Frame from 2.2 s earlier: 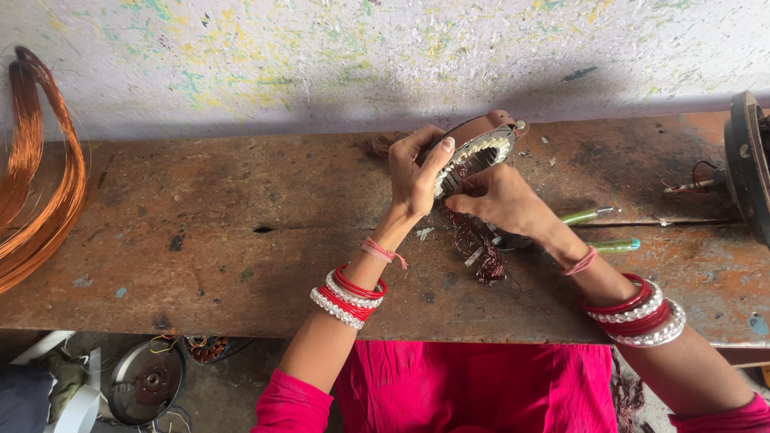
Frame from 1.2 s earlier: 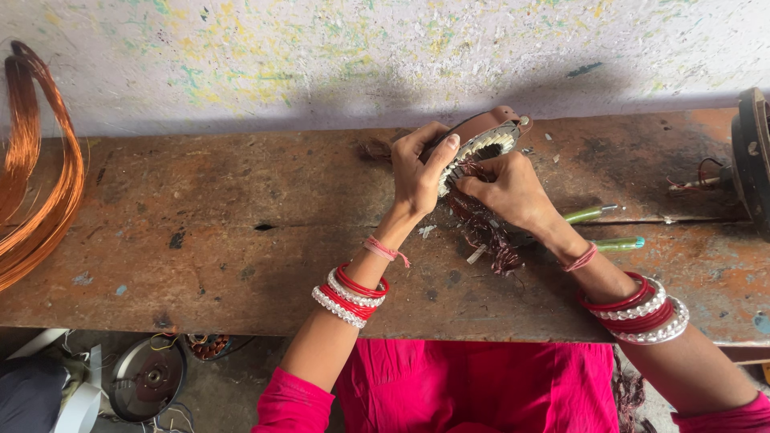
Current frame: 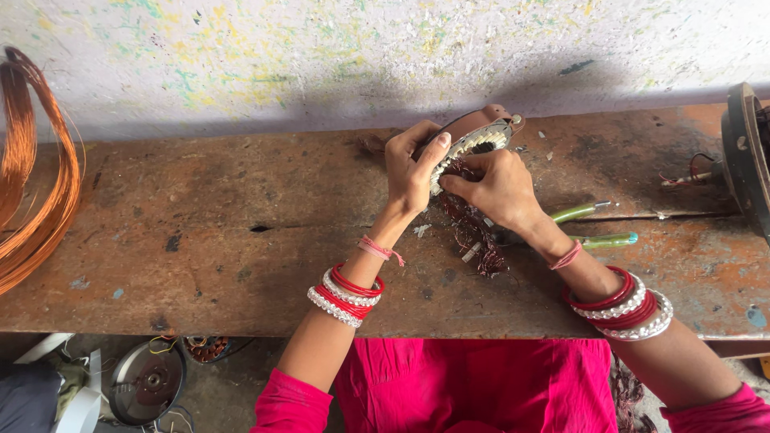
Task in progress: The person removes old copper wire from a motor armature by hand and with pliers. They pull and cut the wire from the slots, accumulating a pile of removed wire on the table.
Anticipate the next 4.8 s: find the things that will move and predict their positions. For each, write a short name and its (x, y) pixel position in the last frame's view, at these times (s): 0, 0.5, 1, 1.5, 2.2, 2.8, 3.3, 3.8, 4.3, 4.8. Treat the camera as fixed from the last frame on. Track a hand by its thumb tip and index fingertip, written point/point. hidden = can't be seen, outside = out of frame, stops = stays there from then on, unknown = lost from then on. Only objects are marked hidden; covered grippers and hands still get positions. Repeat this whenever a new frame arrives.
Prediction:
small clump of old copper wire: (458, 170) (458, 167) (459, 167) (517, 166) (608, 181) hidden hidden hidden hidden hidden
left hand: (444, 135)/(446, 145) (443, 135)/(446, 144) (442, 134)/(443, 136) (444, 129)/(445, 132) (452, 140)/(461, 144) (446, 142)/(459, 140) (444, 139)/(448, 136) (449, 135)/(448, 137) (442, 132)/(446, 152) (438, 138)/(447, 155)
right hand: (447, 180)/(458, 176) (447, 178)/(453, 166) (447, 181)/(452, 173) (518, 159)/(506, 171) (617, 191)/(618, 213) (644, 341)/(649, 349) (628, 386)/(630, 385) (654, 371)/(642, 354) (455, 216)/(472, 197) (459, 202)/(463, 205)

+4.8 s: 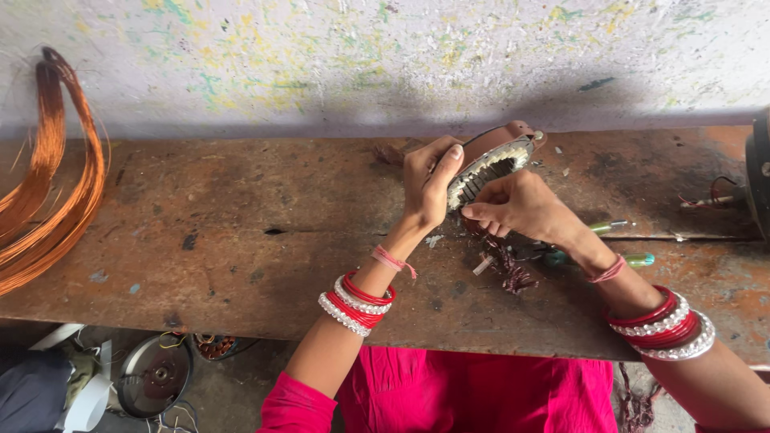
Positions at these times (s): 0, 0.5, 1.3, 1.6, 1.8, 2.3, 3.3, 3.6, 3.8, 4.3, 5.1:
long twisted bundle of old copper wire: (500, 253) (511, 248) (501, 256) (511, 254) (515, 252) (514, 250) (502, 253) (522, 255) (502, 262) (483, 260) (483, 260)
left hand: (454, 148)/(461, 165) (454, 148)/(460, 162) (455, 148)/(461, 162) (457, 146)/(461, 160) (458, 148)/(462, 162) (459, 146)/(465, 160) (459, 145)/(465, 158) (458, 151)/(462, 162) (458, 149)/(464, 163) (464, 149)/(458, 168) (440, 139)/(446, 165)
right hand: (471, 213)/(475, 216) (474, 208)/(472, 203) (467, 212)/(467, 209) (475, 204)/(472, 200) (474, 205)/(473, 199) (477, 197)/(476, 194) (465, 217)/(466, 215) (473, 222)/(476, 228) (468, 218)/(475, 227) (463, 217)/(485, 194) (457, 227)/(465, 185)

